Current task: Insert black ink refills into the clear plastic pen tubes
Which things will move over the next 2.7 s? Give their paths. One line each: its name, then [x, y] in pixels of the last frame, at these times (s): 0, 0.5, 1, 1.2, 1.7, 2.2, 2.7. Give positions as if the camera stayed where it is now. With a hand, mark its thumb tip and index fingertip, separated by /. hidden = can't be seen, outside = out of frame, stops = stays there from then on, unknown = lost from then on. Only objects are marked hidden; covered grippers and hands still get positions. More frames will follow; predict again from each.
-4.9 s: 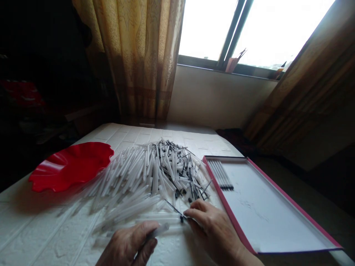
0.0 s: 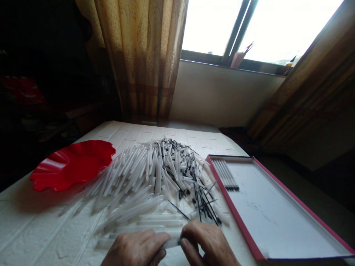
small black pen end plug: [180, 241] [179, 238] [179, 237] [179, 237] [179, 240] [179, 239] [186, 233]
right hand: [183, 238]/[183, 247] [184, 240]/[179, 248] [179, 241]/[173, 225] [180, 240]/[175, 229] [182, 241]/[180, 248] [181, 239]/[178, 241] [190, 231]/[189, 242]

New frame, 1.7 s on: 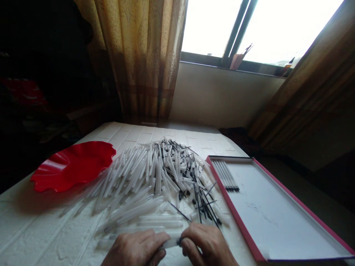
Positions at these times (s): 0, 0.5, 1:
small black pen end plug: [179, 241] [179, 240] [186, 234]
right hand: [182, 242]/[180, 249] [181, 240]/[179, 242] [190, 232]/[189, 242]

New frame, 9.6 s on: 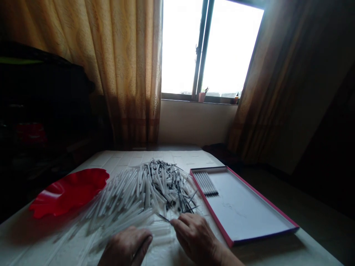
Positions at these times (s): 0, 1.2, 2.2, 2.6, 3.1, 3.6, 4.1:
clear plastic pen tube: hidden hidden [154, 219] [155, 219] [152, 220] [151, 215] [158, 212]
right hand: [179, 226]/[174, 231] [187, 214]/[180, 215] [177, 219]/[171, 218] [174, 213]/[172, 218] [194, 204]/[188, 194] [194, 202]/[189, 201] [202, 208]/[195, 207]

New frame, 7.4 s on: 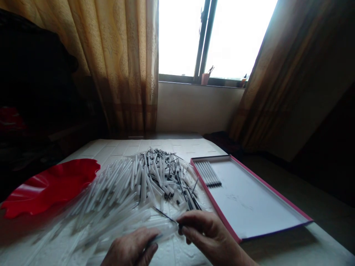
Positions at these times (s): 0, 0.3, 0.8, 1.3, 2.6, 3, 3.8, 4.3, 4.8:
left hand: [158, 247]/[165, 235] [158, 252]/[163, 238] [158, 249]/[166, 239] [159, 253]/[165, 243] [157, 252]/[163, 242] [159, 251]/[165, 240] [159, 251]/[165, 241] stops
right hand: [178, 230]/[174, 227] [182, 231]/[173, 229] [181, 230]/[179, 238] [181, 228]/[180, 240] [182, 231]/[182, 237] [186, 233]/[181, 234] [183, 233]/[183, 239] [187, 234]/[183, 239] [183, 237]/[179, 238]

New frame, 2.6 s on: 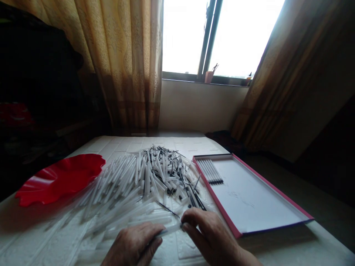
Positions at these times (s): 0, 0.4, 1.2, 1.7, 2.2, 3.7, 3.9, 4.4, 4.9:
clear plastic pen tube: [166, 231] [167, 230] [167, 230] [167, 231] [167, 231] [164, 241] [161, 237] [158, 234] [161, 231]
left hand: [161, 241]/[167, 233] [163, 240]/[169, 231] [164, 240]/[169, 232] [163, 242]/[168, 233] [161, 240]/[169, 234] [162, 248]/[164, 249] [159, 243]/[161, 245] [158, 240]/[162, 237] [157, 239]/[162, 234]
right hand: [185, 223]/[184, 229] [189, 225]/[184, 225] [185, 225]/[186, 231] [189, 226]/[186, 230] [185, 228]/[182, 230] [191, 202]/[183, 199] [186, 206]/[183, 208] [188, 217]/[182, 219] [186, 223]/[181, 225]

